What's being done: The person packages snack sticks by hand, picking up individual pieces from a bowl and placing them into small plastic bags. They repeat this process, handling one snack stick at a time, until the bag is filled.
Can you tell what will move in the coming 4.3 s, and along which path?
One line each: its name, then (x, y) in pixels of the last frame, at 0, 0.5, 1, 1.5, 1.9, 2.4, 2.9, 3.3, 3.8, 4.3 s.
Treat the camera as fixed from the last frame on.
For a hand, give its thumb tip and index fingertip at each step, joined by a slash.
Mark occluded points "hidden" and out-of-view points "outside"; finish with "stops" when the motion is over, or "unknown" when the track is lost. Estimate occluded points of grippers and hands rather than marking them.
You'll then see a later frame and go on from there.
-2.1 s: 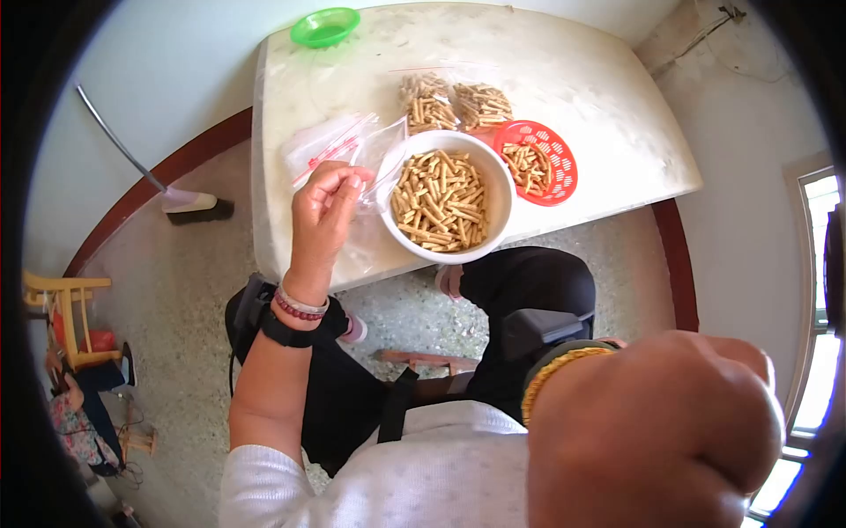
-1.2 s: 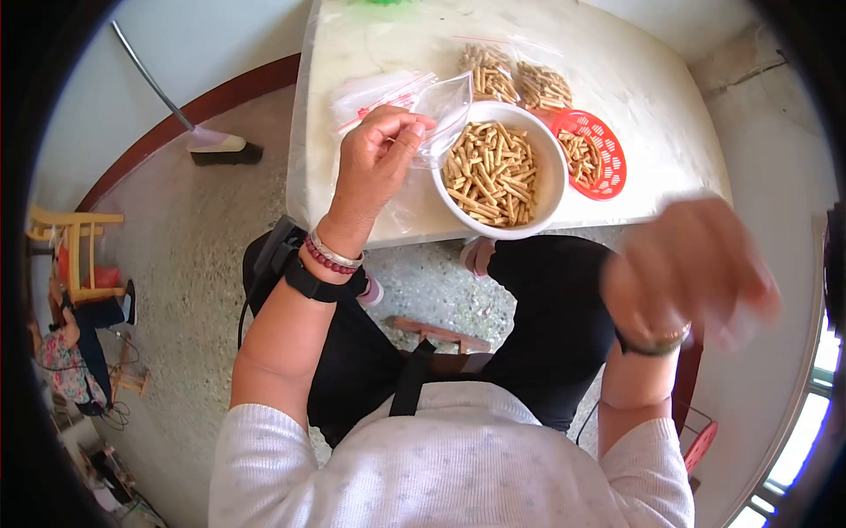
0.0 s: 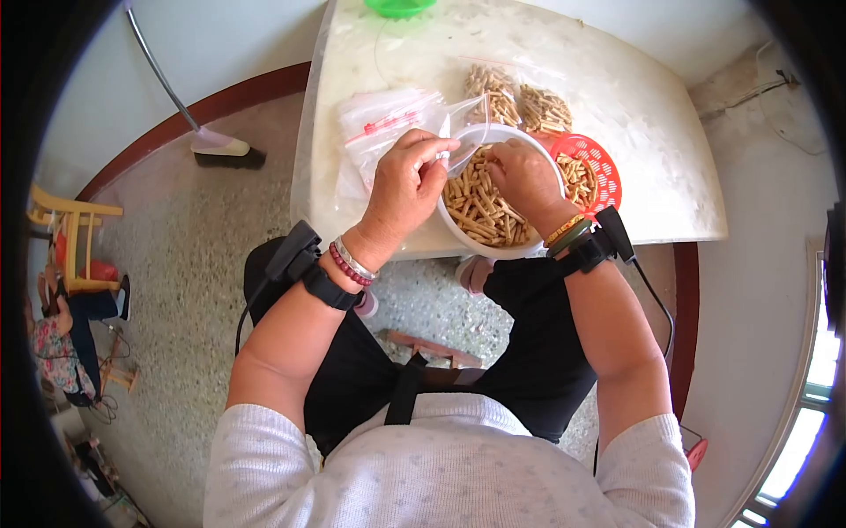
clear zip bag: (465, 132) (461, 129) (466, 129) (463, 133) (455, 123) (453, 124) (451, 150) (448, 143) (447, 110) (466, 127)
tan snack stick: hidden (520, 140) (487, 147) (470, 155) (463, 154) (484, 147) (457, 159) hidden hidden hidden
left hand: (436, 161)/(456, 144) (433, 156)/(452, 148) (454, 167)/(459, 146) (454, 162)/(449, 166) (450, 161)/(445, 159) (439, 155)/(451, 149) (421, 150)/(431, 133) (419, 143)/(442, 114) (425, 131)/(427, 91) (439, 148)/(462, 131)
right hand: (493, 162)/(493, 159) (535, 127)/(520, 133) (513, 133)/(497, 135) (485, 151)/(472, 146) (480, 157)/(469, 143) (504, 138)/(496, 141) (468, 148)/(474, 143) (461, 138)/(463, 131) (515, 130)/(514, 125) (489, 179)/(485, 170)

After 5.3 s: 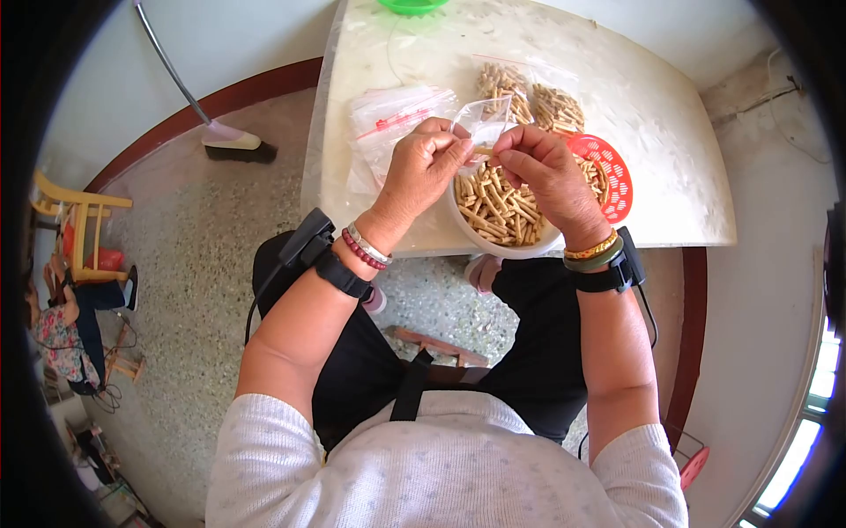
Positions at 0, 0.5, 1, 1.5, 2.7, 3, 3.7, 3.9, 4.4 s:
clear zip bag: (482, 121) (484, 118) (486, 116) (482, 116) (496, 131) (494, 131) (475, 97) (477, 96) (498, 101)
tan snack stick: (482, 150) (479, 147) (488, 146) (503, 120) hidden hidden hidden hidden hidden
left hand: (471, 139)/(470, 154) (466, 153)/(469, 142) (474, 157)/(476, 141) (468, 151)/(473, 135) (464, 152)/(480, 124) (467, 155)/(478, 124) (450, 108)/(458, 81) (452, 101)/(465, 76) (460, 94)/(492, 81)
right hand: (500, 156)/(494, 150) (501, 150)/(495, 141) (504, 146)/(502, 135) (520, 130)/(522, 123) (535, 153)/(532, 150) (503, 177)/(518, 166) (506, 133)/(507, 106) (517, 108)/(511, 72) (521, 122)/(510, 115)

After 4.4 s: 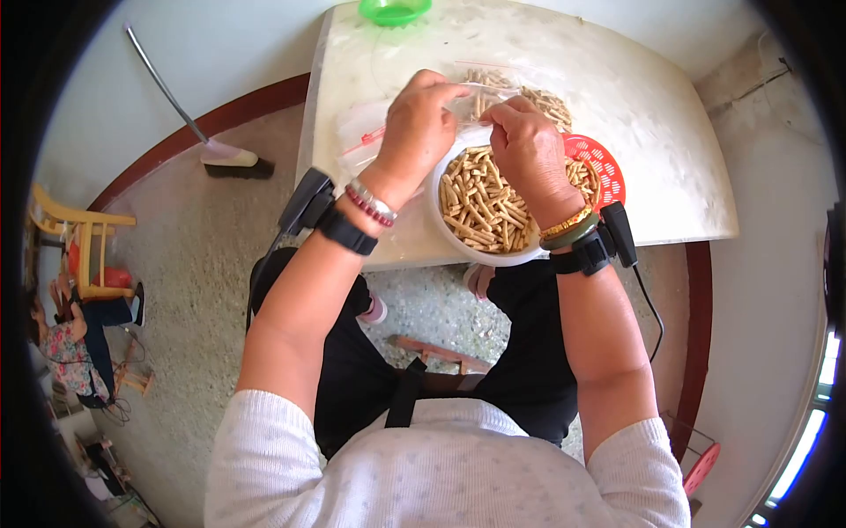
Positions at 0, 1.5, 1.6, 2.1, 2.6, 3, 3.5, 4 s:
clear zip bag: (473, 108) (469, 125) (468, 126) (439, 117) (446, 126) (449, 127) (431, 123) (428, 124)
left hand: (435, 105)/(467, 89) (430, 152)/(457, 140) (431, 152)/(459, 141) (405, 132)/(424, 109) (417, 152)/(442, 134) (425, 164)/(448, 145) (407, 138)/(423, 111) (412, 154)/(428, 124)
right hand: (499, 128)/(487, 122) (522, 137)/(498, 118) (522, 138)/(498, 118) (482, 148)/(453, 121) (499, 142)/(476, 126) (510, 149)/(494, 147) (454, 146)/(435, 134) (448, 153)/(438, 147)

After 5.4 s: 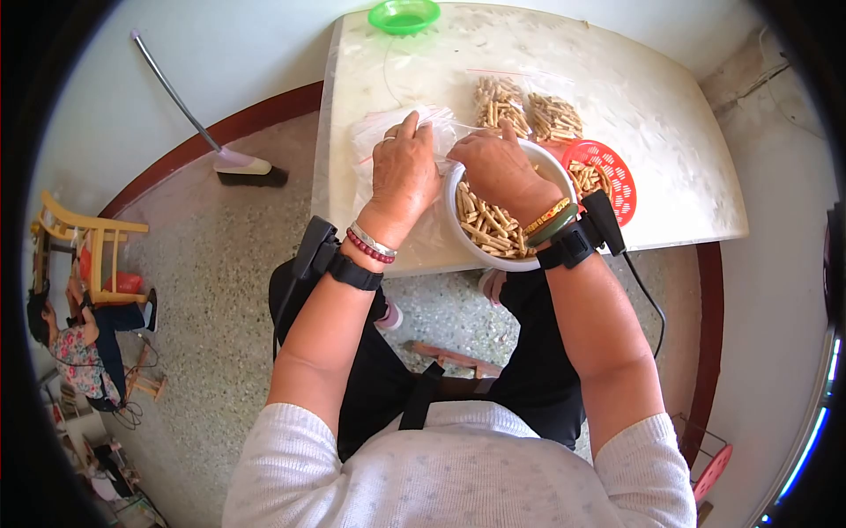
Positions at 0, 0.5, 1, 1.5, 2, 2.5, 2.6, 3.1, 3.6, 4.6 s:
clear zip bag: (447, 140) (451, 138) (462, 135) (458, 136) (463, 130) (470, 139) (469, 135) (453, 127) stops
tan snack stick: hidden hidden hidden hidden (508, 153) (495, 151) (496, 151) (473, 158) (465, 149) (481, 117)
left hand: (432, 157)/(426, 128) (428, 167)/(438, 135) (430, 157)/(446, 126) (472, 184)/(480, 177) (434, 127)/(443, 101) (467, 181)/(469, 177) (458, 170)/(460, 164) (455, 143)/(451, 169) (445, 149)/(442, 153) (437, 141)/(448, 119)
right hand: (473, 165)/(456, 161) (491, 132)/(471, 134) (530, 121)/(517, 122) (516, 182)/(520, 179) (514, 162)/(521, 161) (504, 163)/(512, 159) (506, 160)/(515, 157) (487, 168)/(494, 154) (482, 171)/(487, 137) (494, 123)/(500, 118)

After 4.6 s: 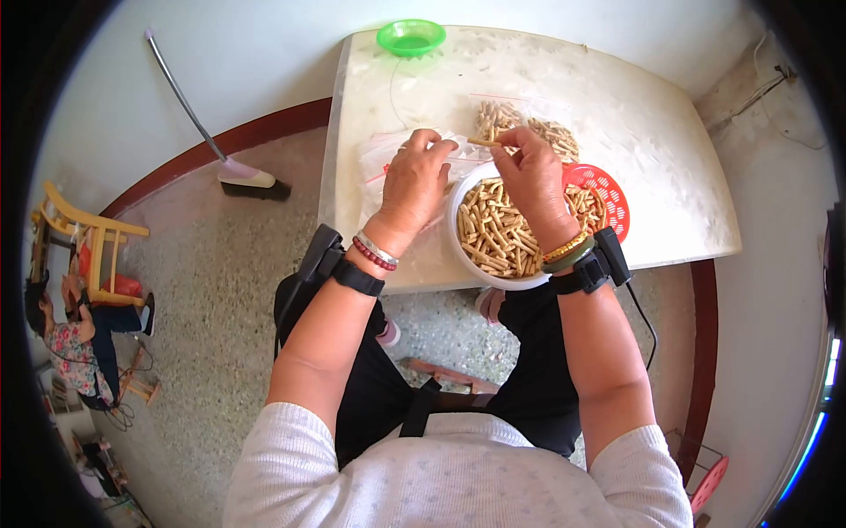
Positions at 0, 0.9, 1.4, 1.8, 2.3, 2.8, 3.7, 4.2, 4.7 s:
clear zip bag: (463, 154) (449, 163) (451, 171) (443, 176) (434, 161) (447, 163) (460, 156) (467, 162) (470, 161)
tan snack stick: (484, 143) (473, 163) (463, 169) (446, 170) hidden hidden hidden hidden hidden
left hand: (442, 164)/(453, 143) (429, 164)/(433, 159) (433, 167)/(433, 166) (435, 161)/(433, 160) (407, 142)/(406, 139) (418, 154)/(418, 134) (440, 172)/(439, 134) (456, 178)/(449, 141) (449, 178)/(453, 145)
right hand: (496, 149)/(502, 144) (485, 163)/(487, 160) (479, 171)/(481, 167) (455, 174)/(456, 162) (455, 178)/(449, 163) (471, 186)/(464, 189) (486, 185)/(471, 174) (523, 199)/(517, 198) (491, 220)/(504, 215)

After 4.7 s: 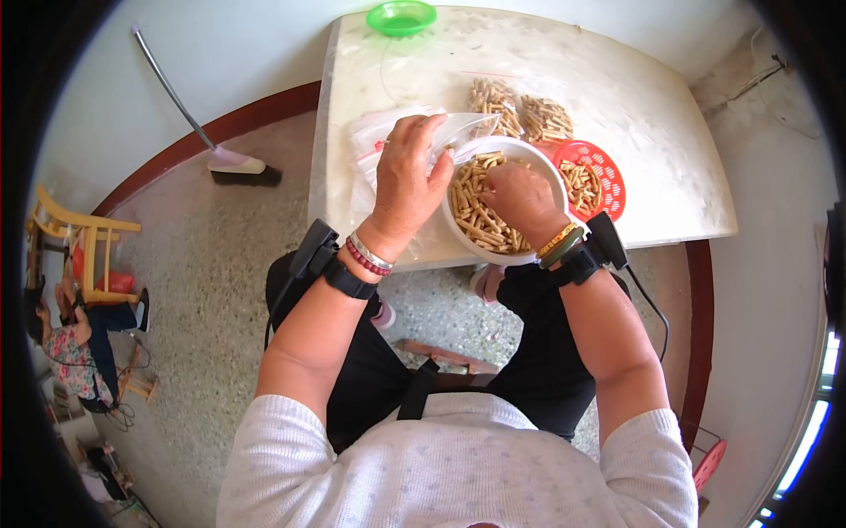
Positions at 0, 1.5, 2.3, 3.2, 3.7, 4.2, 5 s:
tan snack stick: hidden (490, 167) (468, 143) hidden hidden hidden hidden
tan snack stick: hidden hidden hidden hidden hidden (523, 160) (500, 180)
left hand: (442, 152)/(445, 117) (476, 176)/(467, 169) (442, 157)/(430, 140) (433, 143)/(432, 138) (449, 159)/(446, 131) (473, 184)/(474, 184) (476, 173)/(488, 209)
right hand: (485, 195)/(498, 190) (518, 154)/(509, 159) (487, 149)/(487, 139) (525, 170)/(523, 166) (508, 175)/(501, 168) (534, 155)/(524, 152) (513, 181)/(506, 170)

